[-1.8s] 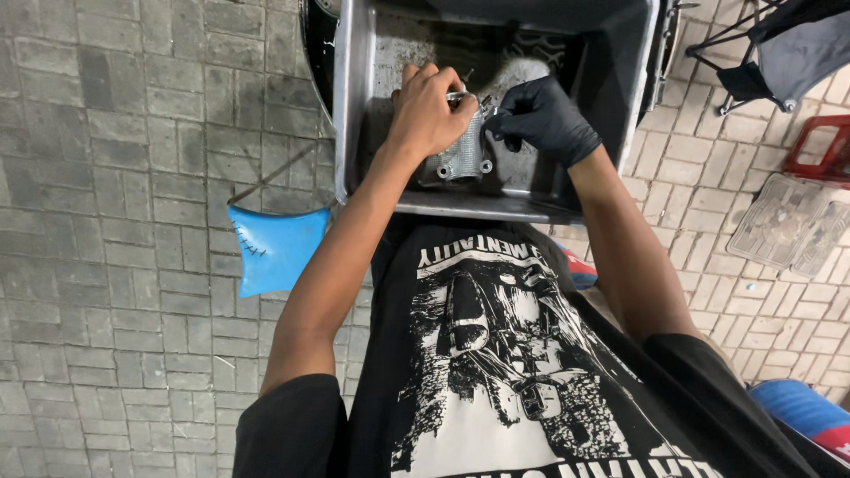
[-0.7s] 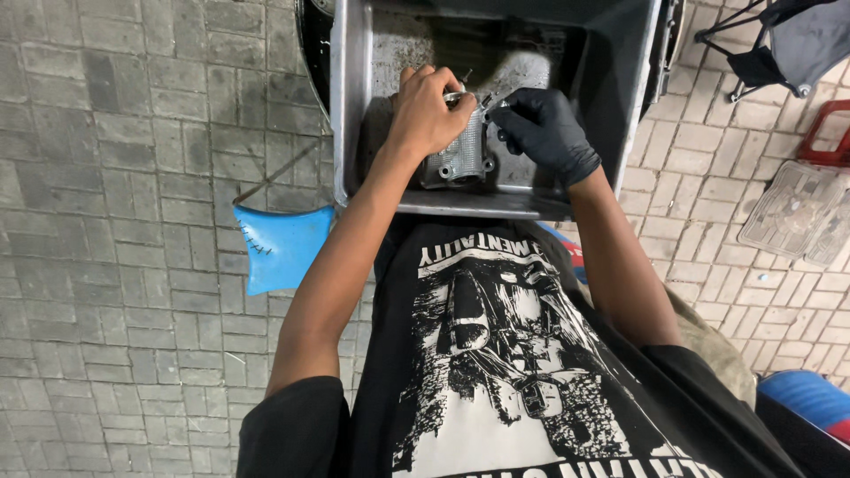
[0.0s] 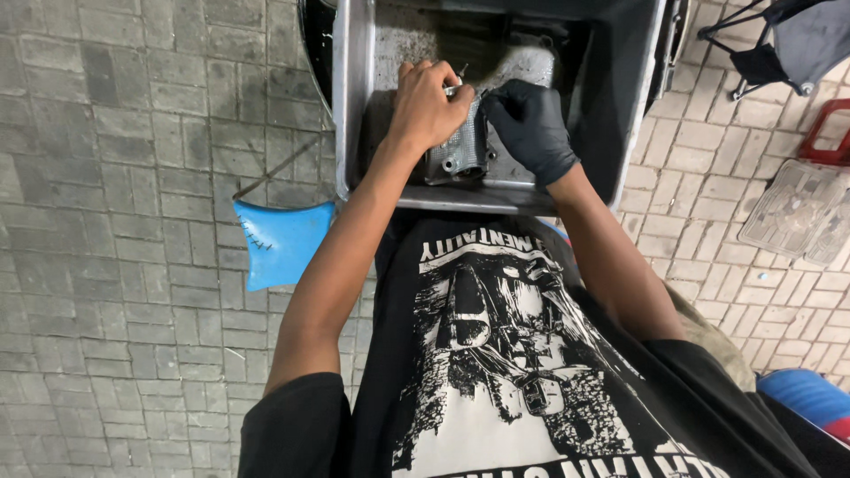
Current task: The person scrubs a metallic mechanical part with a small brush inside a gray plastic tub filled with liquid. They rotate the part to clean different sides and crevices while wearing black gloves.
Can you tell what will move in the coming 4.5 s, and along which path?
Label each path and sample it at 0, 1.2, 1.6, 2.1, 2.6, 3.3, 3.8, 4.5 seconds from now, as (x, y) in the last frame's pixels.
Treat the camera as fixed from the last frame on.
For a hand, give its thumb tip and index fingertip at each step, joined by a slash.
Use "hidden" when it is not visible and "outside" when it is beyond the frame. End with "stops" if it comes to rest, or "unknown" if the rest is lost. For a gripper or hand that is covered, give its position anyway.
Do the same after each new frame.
silver metal cylinder head: (458, 134) (447, 142) (450, 138) (451, 125) (453, 111) stops
small dark scrubbing brush: (487, 96) (483, 141) (483, 136) (480, 139) (488, 135) (485, 129) (485, 110) (481, 128)
left hand: (470, 89)/(456, 89) (443, 110)/(452, 104) (454, 162)/(453, 114) (454, 173)/(457, 114) (468, 153)/(456, 66) (463, 147)/(463, 59) stops
right hand: (493, 101)/(508, 118) (488, 139)/(484, 146) (481, 136)/(480, 148) (481, 135)/(478, 144) (489, 141)/(487, 146) (483, 130)/(488, 146) (481, 112)/(496, 133) (477, 132)/(486, 148)

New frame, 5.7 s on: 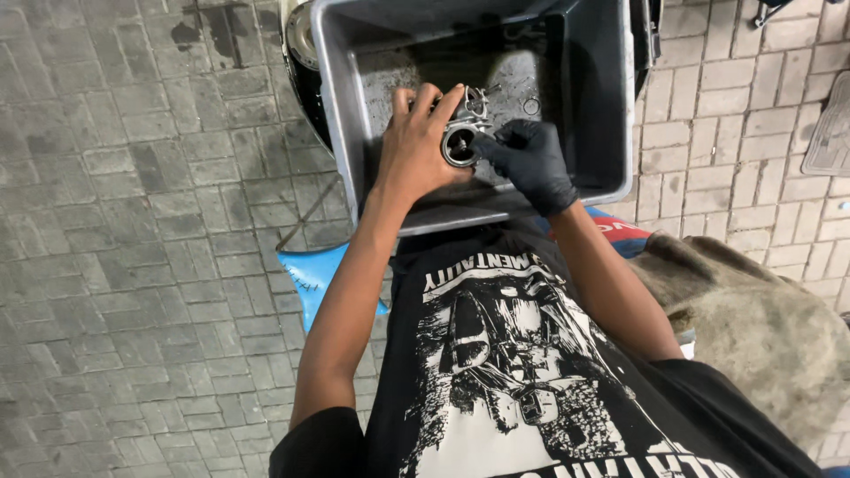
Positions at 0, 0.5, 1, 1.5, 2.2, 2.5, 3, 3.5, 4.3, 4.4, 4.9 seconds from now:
small dark scrubbing brush: (482, 135) (472, 122) (475, 125) (494, 137) (484, 124) (488, 132) (517, 115) hidden hidden hidden hidden
left hand: (471, 170)/(460, 90) (475, 178)/(468, 90) (479, 177)/(471, 94) (476, 179)/(469, 94) (474, 172)/(469, 91) (470, 177)/(469, 94) (476, 173)/(473, 73) (457, 178)/(453, 81) (481, 183)/(467, 74) (487, 177)/(471, 93) (482, 160)/(464, 109)
right hand: (474, 139)/(497, 154) (471, 123)/(497, 140) (473, 126)/(510, 145) (487, 142)/(517, 158) (477, 125)/(506, 144) (485, 129)/(498, 146) (511, 108)/(514, 123) (476, 98)/(478, 113) (489, 103)/(490, 102) (489, 106)/(487, 110) (475, 116)/(478, 125)

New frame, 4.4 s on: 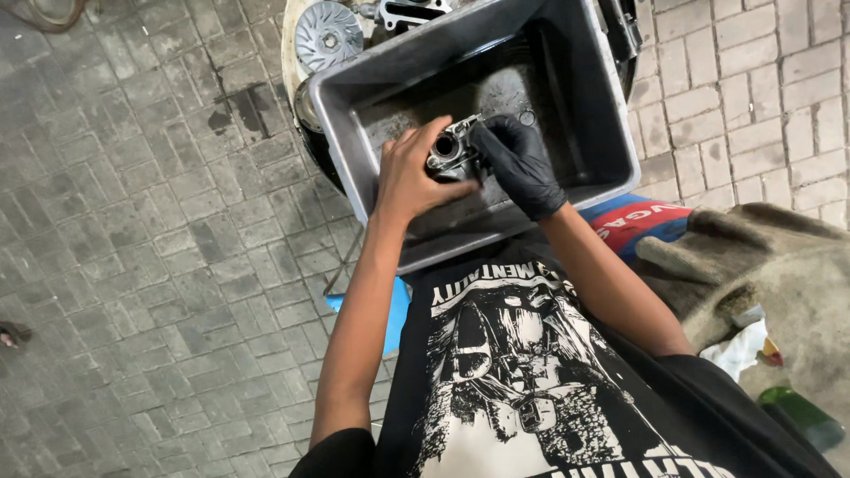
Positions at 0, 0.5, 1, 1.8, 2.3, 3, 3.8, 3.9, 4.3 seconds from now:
silver metal cylinder head: (453, 151) (450, 152) (459, 136) stops
small dark scrubbing brush: hidden hidden hidden (495, 141) (489, 139) (481, 126) (485, 117) (492, 123) (478, 122)
left hand: (482, 193)/(450, 121) (474, 178)/(448, 136) (474, 183)/(439, 100) (468, 180)/(441, 94) (473, 172)/(444, 103) (474, 163)/(437, 96) (473, 173)/(441, 101) stops
right hand: (472, 127)/(472, 131) (460, 140)/(465, 147) (485, 94)/(486, 110) (492, 141)/(499, 146) (486, 138)/(500, 159) (479, 125)/(491, 142) (476, 114)/(504, 132) (484, 125)/(493, 131) (475, 124)/(484, 136)

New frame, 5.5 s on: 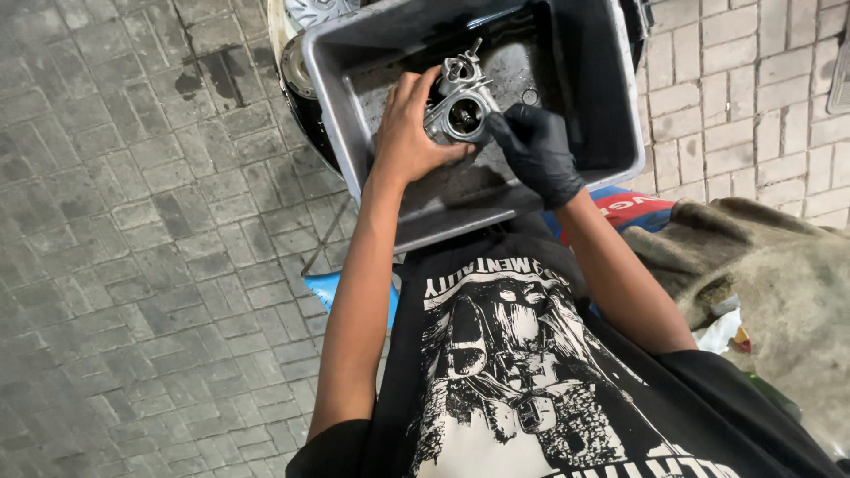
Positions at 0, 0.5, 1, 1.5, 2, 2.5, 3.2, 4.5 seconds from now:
silver metal cylinder head: (460, 105) (460, 97) (478, 101) (468, 105) (455, 121) (450, 123) stops
left hand: (474, 146)/(440, 68) (482, 134)/(433, 63) (460, 131)/(458, 67) (481, 145)/(446, 62) (463, 154)/(444, 76) (464, 154)/(443, 74) (471, 152)/(441, 73) (458, 156)/(444, 76)
right hand: (489, 116)/(513, 144) (480, 111)/(497, 138) (467, 128)/(496, 144) (497, 120)/(505, 130) (457, 134)/(475, 123) (452, 114)/(467, 114) (449, 129)/(472, 141) (451, 109)/(461, 116)

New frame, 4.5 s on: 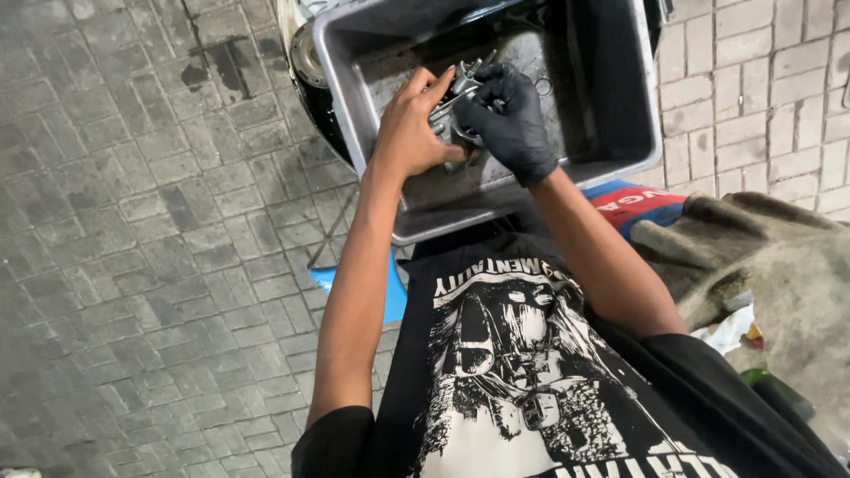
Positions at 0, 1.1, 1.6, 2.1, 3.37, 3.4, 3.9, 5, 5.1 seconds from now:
silver metal cylinder head: (457, 110) (458, 107) (458, 106) (462, 111) (456, 120) (456, 119) (446, 105) (434, 142) (433, 144)
left hand: (466, 149)/(453, 67) (472, 145)/(451, 66) (471, 142)/(453, 64) (475, 148)/(455, 66) (471, 144)/(441, 66) (472, 146)/(443, 68) (483, 160)/(412, 65) (431, 92)/(423, 121) (440, 93)/(421, 123)
right hand: (460, 102)/(469, 109) (462, 110)/(474, 81) (461, 103)/(471, 107) (463, 91)/(482, 112) (460, 74)/(460, 70) (458, 77)/(462, 72) (471, 87)/(489, 105) (462, 146)/(464, 142) (461, 151)/(460, 149)

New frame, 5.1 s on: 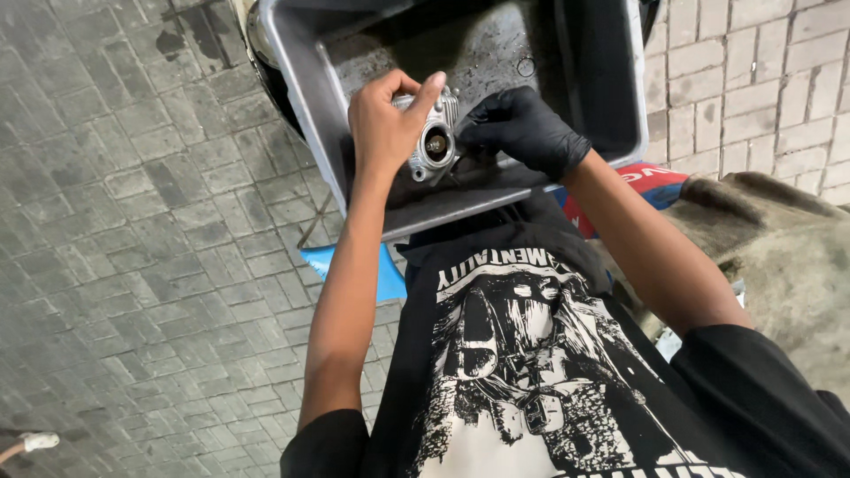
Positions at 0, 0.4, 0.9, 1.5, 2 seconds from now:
small dark scrubbing brush: (464, 129) (456, 133) (473, 125) (470, 123) (466, 106)
left hand: (441, 76)/(419, 109) (425, 72)/(393, 105) (437, 61)/(411, 97) (436, 57)/(412, 94) (436, 64)/(411, 98)
right hand: (463, 139)/(461, 137) (455, 142)/(455, 138) (466, 134)/(471, 132) (475, 129)/(470, 136) (474, 106)/(476, 120)

